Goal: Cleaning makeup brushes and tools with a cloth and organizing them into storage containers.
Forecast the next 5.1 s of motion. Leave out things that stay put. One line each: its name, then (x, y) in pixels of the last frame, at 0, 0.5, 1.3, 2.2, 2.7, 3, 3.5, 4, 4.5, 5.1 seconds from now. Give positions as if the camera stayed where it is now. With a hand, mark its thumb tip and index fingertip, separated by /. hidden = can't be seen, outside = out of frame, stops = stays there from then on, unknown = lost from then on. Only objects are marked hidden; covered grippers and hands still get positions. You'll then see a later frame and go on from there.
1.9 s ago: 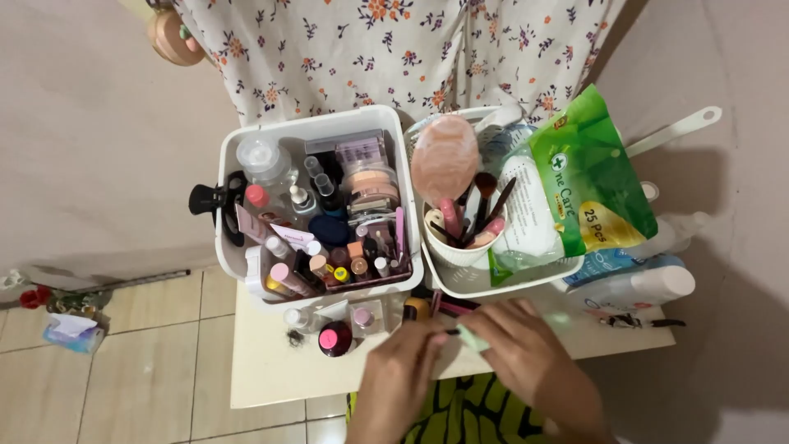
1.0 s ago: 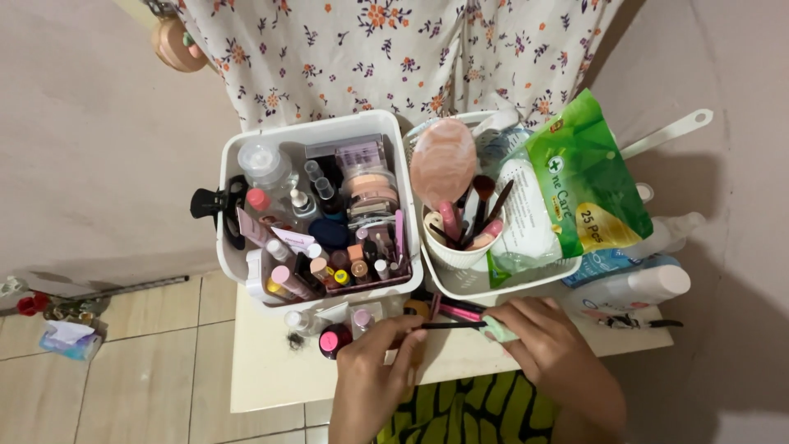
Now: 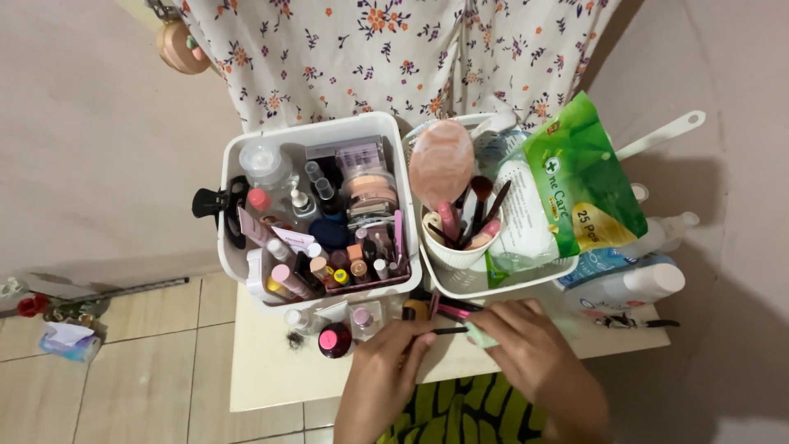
light green and pink cloth: (482, 337) (491, 333) (494, 336) (467, 346) (477, 344) (475, 345) (469, 346) (491, 331) (494, 333) (474, 344)
left hand: (431, 337)/(432, 329) (426, 341)/(430, 335) (424, 341)/(426, 338) (445, 349)/(445, 345) (436, 344)/(435, 339) (438, 349)/(440, 339) (448, 349)/(451, 349) (429, 328)/(428, 328) (420, 336)/(424, 333) (450, 341)/(456, 333)
right hand: (489, 349)/(469, 323) (498, 339)/(478, 323) (499, 342)/(479, 325) (481, 351)/(457, 342) (488, 349)/(462, 331) (485, 351)/(464, 331) (476, 352)/(457, 337) (489, 337)/(477, 321) (492, 341)/(479, 324) (477, 353)/(460, 335)

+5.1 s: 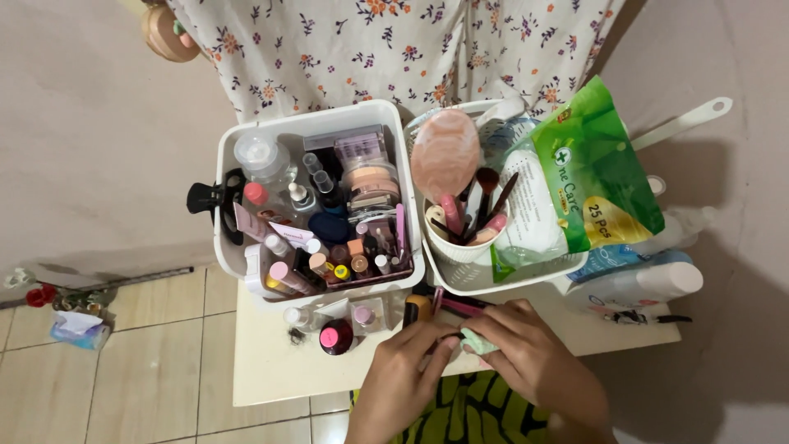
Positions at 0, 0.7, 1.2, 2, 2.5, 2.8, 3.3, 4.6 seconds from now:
thin black makeup brush: (451, 335) (456, 337) (450, 339) (437, 343) (454, 326) (467, 335) (461, 344) (451, 345)
light green and pink cloth: (478, 342) (484, 341) (479, 349) (481, 358) (502, 335) (534, 316) (487, 356) (490, 349)
left hand: (454, 341)/(460, 332) (447, 348)/(455, 338) (456, 351)/(463, 348) (456, 345)/(470, 335) (436, 337)/(447, 309) (445, 343)/(452, 332) (461, 353)/(463, 340) (435, 350)/(422, 353)
right hand: (482, 350)/(464, 332) (480, 351)/(471, 331) (482, 357)/(465, 345) (496, 357)/(468, 338) (508, 337)/(492, 306) (541, 318)/(528, 284) (494, 353)/(472, 331) (501, 356)/(478, 334)

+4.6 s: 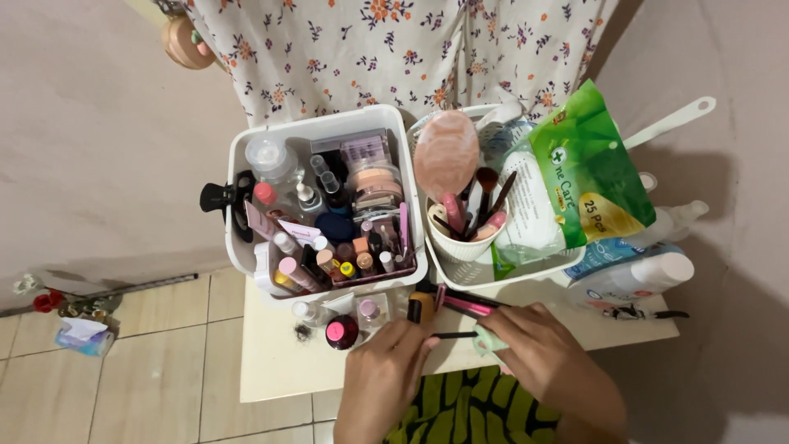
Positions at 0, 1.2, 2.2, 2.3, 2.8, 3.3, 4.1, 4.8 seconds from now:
left hand: (436, 340)/(423, 344) (438, 335)/(433, 334) (436, 338)/(433, 338) (446, 340)/(449, 329) (435, 336)/(440, 323) (435, 336)/(427, 341) (459, 337)/(446, 342) (437, 334)/(442, 330)
right hand: (501, 348)/(477, 327) (497, 346)/(475, 316) (501, 348)/(479, 323) (495, 350)/(470, 322) (500, 346)/(482, 328) (491, 345)/(468, 322) (479, 352)/(468, 337) (498, 343)/(487, 331)

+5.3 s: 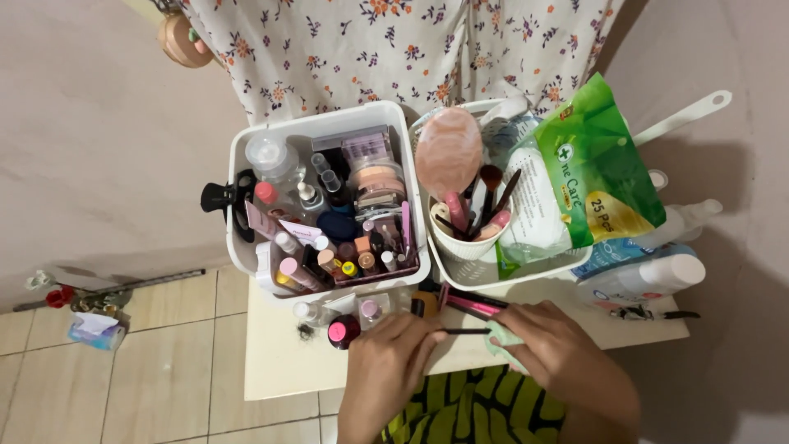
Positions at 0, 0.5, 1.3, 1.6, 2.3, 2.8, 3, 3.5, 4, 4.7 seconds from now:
light green and pink cloth: (503, 339) (493, 343) (492, 337) (497, 337) (498, 332) (495, 338) (496, 338) (483, 342) stops
left hand: (444, 332)/(438, 333) (447, 336)/(436, 346) (446, 336)/(446, 333) (446, 339)/(445, 331) (435, 332)/(443, 329) (448, 335)/(446, 338) (456, 336)/(455, 334) (464, 341)/(454, 343) stops
right hand: (503, 342)/(492, 334) (487, 354)/(482, 339) (497, 345)/(480, 325) (494, 346)/(483, 330) (502, 342)/(484, 323) (496, 345)/(481, 324) (495, 344)/(473, 309) (491, 354)/(473, 336) (491, 356)/(476, 343) (492, 353)/(479, 342)

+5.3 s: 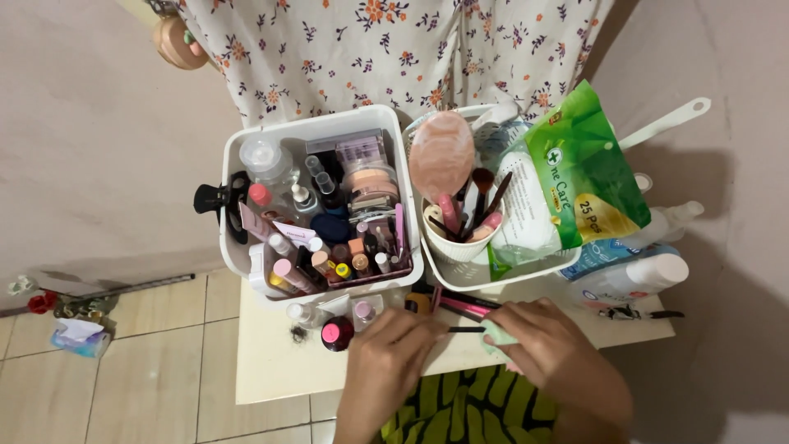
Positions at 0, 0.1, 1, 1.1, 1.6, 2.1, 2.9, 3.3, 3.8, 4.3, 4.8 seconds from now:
thin black makeup brush: (461, 329) (462, 327) (461, 326) (461, 326) (460, 319) (456, 315) (469, 329) (476, 336) (473, 334) (473, 334) (466, 328)
left hand: (446, 336)/(447, 332) (443, 331)/(446, 328) (439, 324)/(428, 329) (451, 323)/(438, 330) (448, 322)/(439, 320) (435, 317)/(436, 310) (468, 338)/(471, 333) (469, 336)/(463, 341) (459, 335)/(444, 340) (458, 343)/(446, 343) (445, 335)/(446, 326)
right hand: (497, 345)/(487, 329) (497, 343)/(481, 325) (497, 340)/(486, 328) (489, 342)/(479, 325) (495, 333)/(484, 322) (500, 330)/(485, 315) (498, 345)/(479, 332) (496, 354)/(484, 334) (507, 349)/(490, 326) (520, 345)/(503, 331) (513, 342)/(496, 331)

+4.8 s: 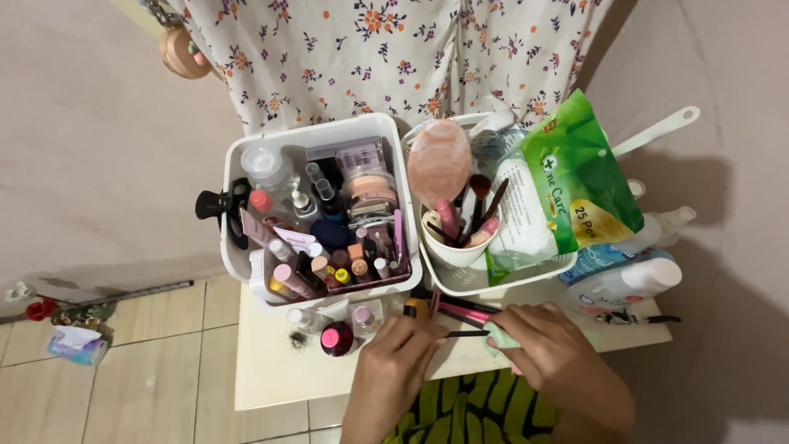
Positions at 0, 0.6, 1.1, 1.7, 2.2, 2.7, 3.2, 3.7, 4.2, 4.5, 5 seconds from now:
thin black makeup brush: (464, 333) (467, 336) (465, 338) (463, 337) (461, 336) (460, 334) (463, 336) (465, 333) (479, 313) (476, 301) hidden
light green and pink cloth: (502, 338) (483, 342) (484, 343) (476, 348) (487, 338) (505, 342) (520, 333) (531, 335) (501, 315) (467, 330) (491, 315)
left hand: (442, 340)/(443, 332) (462, 336)/(456, 341) (459, 339)/(448, 343) (456, 347)/(459, 350) (448, 346)/(443, 342) (435, 339)/(430, 338) (445, 346)/(442, 343) (432, 347)/(436, 341) (462, 343)/(466, 338) (454, 346)/(469, 328) (476, 354)/(470, 355)
right hand: (510, 347)/(493, 336) (481, 356)/(473, 339) (481, 356)/(475, 337) (485, 352)/(471, 346) (498, 352)/(476, 323) (505, 345)/(497, 339) (516, 331)/(503, 315) (536, 327)/(514, 317) (513, 304)/(491, 277) (466, 322)/(448, 304) (492, 299)/(468, 296)

